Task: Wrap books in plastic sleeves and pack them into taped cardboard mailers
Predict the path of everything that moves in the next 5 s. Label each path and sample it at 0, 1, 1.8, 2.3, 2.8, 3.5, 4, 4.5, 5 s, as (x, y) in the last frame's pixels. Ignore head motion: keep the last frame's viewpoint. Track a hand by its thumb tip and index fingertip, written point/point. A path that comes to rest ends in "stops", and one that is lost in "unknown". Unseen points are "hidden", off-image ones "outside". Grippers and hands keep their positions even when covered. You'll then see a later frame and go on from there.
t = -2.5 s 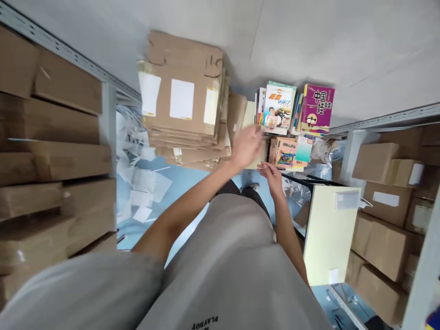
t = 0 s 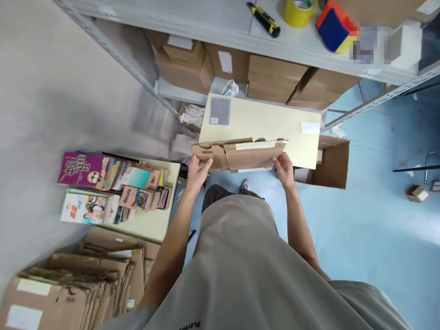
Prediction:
small cardboard mailer box: (239, 155) (262, 123) (266, 122) stops
left hand: (213, 158)/(206, 151) (243, 118)/(246, 117) (251, 119)/(245, 122) (253, 119)/(248, 123) (246, 130)/(248, 124) (256, 120)/(254, 109) (254, 114)/(252, 116) (251, 117)/(251, 116) (259, 92)/(256, 97)
right hand: (273, 156)/(272, 155) (282, 127)/(280, 127) (286, 118)/(281, 123) (286, 118)/(282, 125) (287, 137)/(286, 131) (286, 128)/(288, 113) (286, 121)/(284, 125) (286, 122)/(284, 124) (296, 103)/(291, 110)

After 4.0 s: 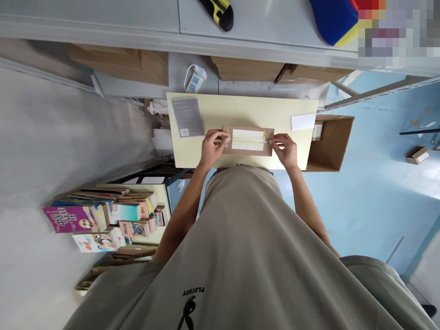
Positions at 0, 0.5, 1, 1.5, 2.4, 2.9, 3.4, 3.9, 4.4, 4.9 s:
small cardboard mailer box: (247, 140) (248, 139) (245, 140) (245, 140) (245, 140) (245, 140) (245, 140) (235, 140) (241, 138) (245, 139)
blue and orange tape dispenser: (340, 17) (340, 17) (340, 17) outside (242, 145) (228, 164) (229, 167) (231, 149) stops
left hand: (229, 138)/(227, 137) (227, 135)/(227, 133) (227, 121)/(226, 122) (322, 58)/(318, 55) (228, 161)/(230, 152) (189, 159)/(202, 149) (210, 153)/(213, 157) (219, 134)/(217, 143) (229, 135)/(226, 143) (230, 140)/(225, 134)
right hand: (269, 141)/(268, 142) (269, 140)/(268, 139) (278, 131)/(273, 131) (321, 3)/(326, 2) (234, 162)/(247, 152) (221, 182)/(234, 167) (219, 174)/(237, 170) (216, 155)/(240, 159) (217, 149)/(241, 151) (215, 149)/(236, 149)

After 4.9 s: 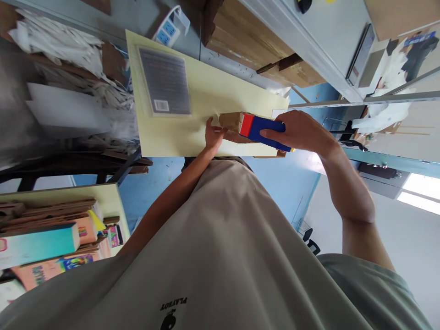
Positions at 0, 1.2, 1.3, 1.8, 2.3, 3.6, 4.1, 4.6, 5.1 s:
small cardboard mailer box: (238, 126) (250, 124) (251, 129) (253, 134) (258, 135) (254, 135) (281, 137) (281, 137) (255, 131)
blue and orange tape dispenser: (265, 131) (264, 139) (269, 138) (267, 135) (271, 137) (274, 133) (347, 63) (350, 32) (342, 50)
left hand: (227, 126)/(220, 118) (250, 133)/(249, 116) (246, 136)/(245, 120) (248, 143)/(244, 123) (257, 144)/(247, 121) (248, 154)/(240, 121) (322, 114)/(353, 80) (273, 110)/(275, 85) (245, 136)/(232, 126)
right hand: (257, 133)/(272, 134) (261, 141)/(273, 142) (265, 139)/(278, 141) (261, 138)/(270, 136) (269, 142)/(272, 141) (276, 137)/(275, 137) (341, 83)/(338, 75) (346, 55)/(348, 33) (264, 133)/(263, 128)

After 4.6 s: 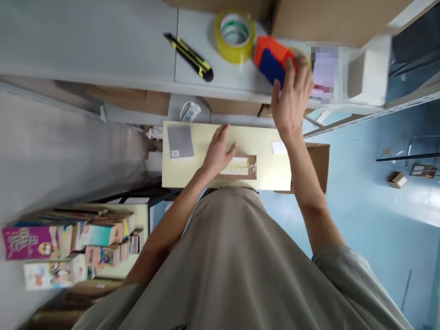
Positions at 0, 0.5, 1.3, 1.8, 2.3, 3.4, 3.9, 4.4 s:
small cardboard mailer box: (237, 167) (234, 164) (230, 158) (232, 149) (234, 152) (250, 154) stops
blue and orange tape dispenser: (277, 62) (280, 76) stops
gray book in plastic sleeve: (180, 141) (180, 141) (180, 141) (180, 141) (180, 141) (181, 142) (168, 141) (213, 133)
left hand: (234, 144)/(230, 124) (225, 169)/(217, 162) (211, 171)/(211, 166) (196, 146)/(207, 148) (205, 152)/(205, 155) (178, 153)/(176, 147) (169, 148)/(171, 150) (195, 142)/(190, 144)
right hand: (277, 80)/(281, 62) (244, 166)/(254, 160) (252, 171)/(248, 170) (259, 152)/(249, 152) (253, 152)/(256, 165) (186, 149)/(192, 147) (167, 153)/(169, 152) (219, 157)/(223, 149)

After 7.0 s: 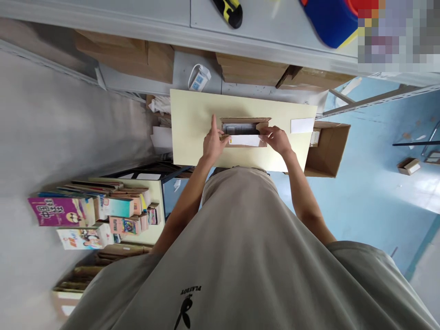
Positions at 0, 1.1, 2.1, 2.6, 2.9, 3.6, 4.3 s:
blue and orange tape dispenser: (337, 19) (337, 19) (337, 19) outside (269, 112) (236, 143) (229, 149)
left hand: (232, 135)/(222, 114) (230, 134)/(230, 131) (231, 117)/(231, 115) (289, 60)/(286, 58) (253, 131)/(248, 130) (216, 139)/(222, 140) (226, 138)/(224, 142)
right hand: (259, 136)/(261, 133) (270, 139)/(267, 138) (279, 121)/(277, 115) outside/(322, 8) (262, 124)/(265, 118) (229, 158)/(242, 152) (216, 151)/(240, 156)

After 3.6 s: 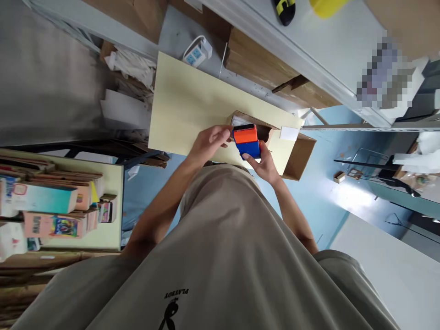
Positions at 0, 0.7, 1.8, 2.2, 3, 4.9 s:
small cardboard mailer box: (253, 126) (253, 126) (243, 129) (240, 130) (246, 130) hidden
blue and orange tape dispenser: (247, 141) (238, 146) (251, 131) (248, 133) (253, 138) (246, 139)
left hand: (235, 134)/(233, 135) (231, 133)/(227, 137) (231, 122)/(231, 127) (238, 145)/(237, 126) (250, 145)/(250, 124) unknown
right hand: (241, 155)/(248, 150) (231, 146)/(249, 155) (240, 130)/(260, 139) (238, 133)/(257, 140) (242, 139)/(260, 141) (234, 143)/(253, 143)

